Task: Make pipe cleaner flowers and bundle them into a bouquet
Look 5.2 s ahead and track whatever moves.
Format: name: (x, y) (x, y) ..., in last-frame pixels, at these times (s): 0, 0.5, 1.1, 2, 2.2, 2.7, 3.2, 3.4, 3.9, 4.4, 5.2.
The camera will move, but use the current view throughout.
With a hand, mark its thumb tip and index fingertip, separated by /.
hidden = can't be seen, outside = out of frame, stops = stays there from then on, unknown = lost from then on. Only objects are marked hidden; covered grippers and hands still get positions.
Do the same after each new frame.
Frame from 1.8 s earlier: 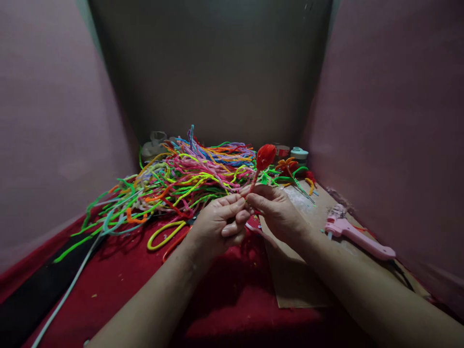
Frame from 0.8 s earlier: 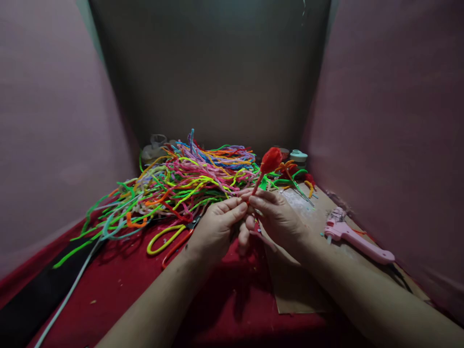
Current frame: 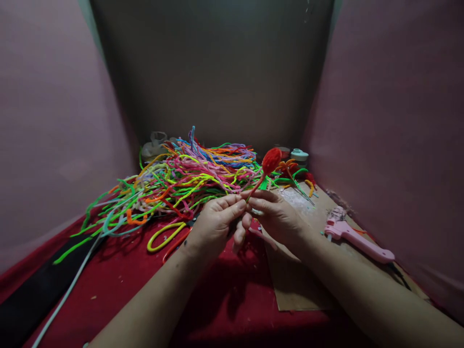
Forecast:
red pipe cleaner tulip: (269, 164) (274, 166) (316, 139) (307, 143) (287, 154) (276, 157) (281, 161) (278, 161) (274, 153) (266, 150) (273, 150)
green pipe cleaner leaf: (265, 184) (265, 184) (265, 194) (261, 163) (246, 152) (253, 160) (264, 160) (259, 162) (260, 163) (278, 168) (283, 163)
paw-print tape dispenser: hidden hidden (283, 182) (285, 186) (271, 196) hidden hidden hidden hidden hidden hidden
left hand: (248, 201)/(251, 212) (250, 202)/(249, 210) (245, 197)/(245, 202) (255, 189)/(249, 193) (250, 188)/(246, 189) (257, 192)/(250, 195) (256, 199)/(257, 199) (253, 198)/(254, 200) (257, 194)/(256, 198) (261, 199)/(261, 206) (260, 194)/(255, 204)
right hand: (249, 202)/(248, 195) (251, 200)/(251, 195) (280, 168)/(279, 167) (281, 174)/(280, 171) (265, 185)/(263, 184) (254, 193)/(259, 193) (255, 188)/(253, 194) (253, 191)/(252, 195) (256, 190)/(253, 194) (259, 196)/(252, 188) (258, 192)/(252, 186)

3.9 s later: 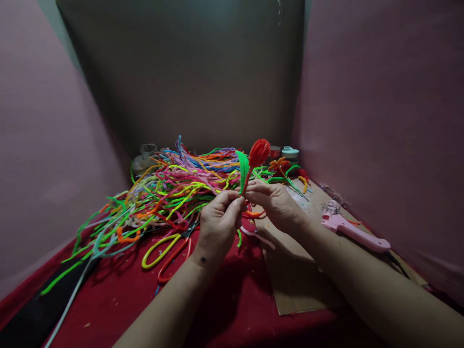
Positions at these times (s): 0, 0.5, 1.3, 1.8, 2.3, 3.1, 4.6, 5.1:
red pipe cleaner tulip: (258, 156) (249, 154) (257, 153) (263, 157) (260, 152) (265, 157) (268, 152) (271, 144)
green pipe cleaner leaf: (244, 168) (261, 172) (267, 165) (266, 170) (260, 167) (245, 161) (277, 168) (261, 165)
left hand: (246, 199)/(246, 203) (249, 204)/(251, 211) (248, 198)/(245, 208) (246, 204)/(246, 208) (242, 199)/(242, 207) (249, 202)/(249, 207) (251, 208)/(251, 216) (246, 198)/(244, 207)

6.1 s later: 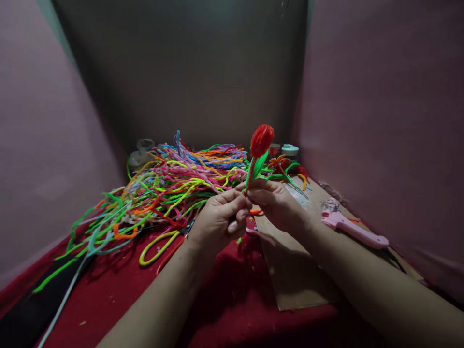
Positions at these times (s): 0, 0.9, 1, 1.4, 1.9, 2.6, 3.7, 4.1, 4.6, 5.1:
red pipe cleaner tulip: (261, 144) (258, 142) (262, 140) (274, 142) (270, 149) (266, 142) (269, 144) (270, 149) (276, 149) (275, 152)
green pipe cleaner leaf: (260, 164) (264, 155) (266, 155) (261, 160) (257, 154) (254, 164) (276, 159) (272, 162) (258, 152) (257, 158)

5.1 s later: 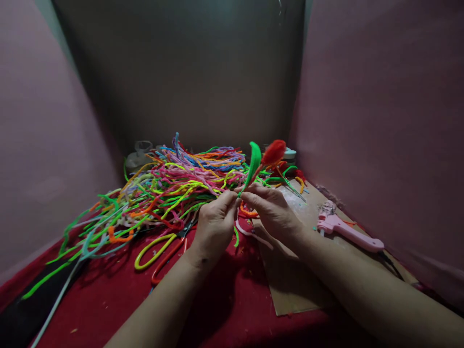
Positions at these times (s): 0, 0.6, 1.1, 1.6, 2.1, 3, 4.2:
red pipe cleaner tulip: (272, 156) (265, 149) (267, 140) (264, 144) (268, 149) (264, 148) (264, 145)
green pipe cleaner leaf: (254, 161) (266, 165) (270, 156) (262, 161) (252, 158) (271, 161) (251, 161)
right hand: (242, 196)/(240, 196) (245, 195)/(245, 192) (245, 200)/(246, 198) (241, 198)/(241, 199) (242, 196)/(235, 192) (244, 197)/(236, 196) (242, 197)/(230, 192)

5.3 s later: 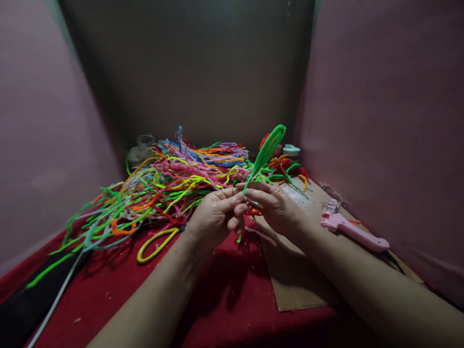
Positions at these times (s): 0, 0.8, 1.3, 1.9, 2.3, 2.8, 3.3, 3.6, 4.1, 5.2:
red pipe cleaner tulip: (267, 144) (262, 137) (260, 147) (266, 176) (269, 191) (269, 191) (269, 190) (269, 190) (270, 190) (255, 196)
green pipe cleaner leaf: (267, 152) (251, 156) (263, 163) (270, 181) (271, 198) (272, 197) (270, 197) (271, 197) (272, 197) (255, 203)
red and yellow scissors: (162, 244) (162, 244) (162, 244) (162, 244) (162, 244) (176, 239) (173, 255) (236, 258) (249, 242) (235, 264)
left hand: (246, 194)/(245, 200) (246, 193)/(243, 200) (247, 199)/(246, 208) (254, 207)/(249, 217) (248, 209)/(247, 223) (165, 253)/(168, 249) (197, 267)/(188, 258) (248, 285)/(238, 278) (251, 265)/(248, 258) (244, 290)/(238, 299)
right hand: (245, 194)/(237, 190) (246, 193)/(241, 193) (245, 192)/(245, 197) (252, 208)/(258, 222) (252, 209)/(259, 225) (258, 211)/(263, 222) (261, 214)/(258, 220) (262, 215)/(258, 219) (262, 214)/(259, 219) (264, 209)/(260, 216)

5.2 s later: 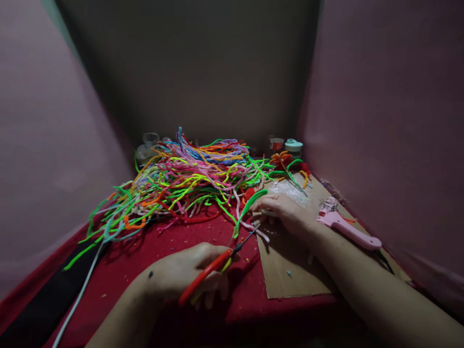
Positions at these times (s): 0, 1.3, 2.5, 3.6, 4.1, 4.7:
red pipe cleaner tulip: (250, 195) hidden (266, 171) (247, 217) (258, 197) (272, 167)
green pipe cleaner leaf: (250, 202) (250, 196) (253, 177) (226, 189) (229, 203) (237, 183)
red and yellow scissors: (220, 264) (173, 234) stops
paw-print tape dispenser: hidden (264, 221) hidden (284, 217) (284, 217) hidden
left hand: (234, 282)/(229, 289) (254, 218)/(248, 225) (246, 221)/(236, 233) (239, 200)/(236, 213) (217, 190)/(217, 190) (254, 223)/(253, 227)
right hand: (259, 208)/(254, 214) (254, 223)/(247, 205) (244, 205)/(250, 214) (240, 222)/(234, 227) (238, 223)/(239, 227) (244, 209)/(250, 211)

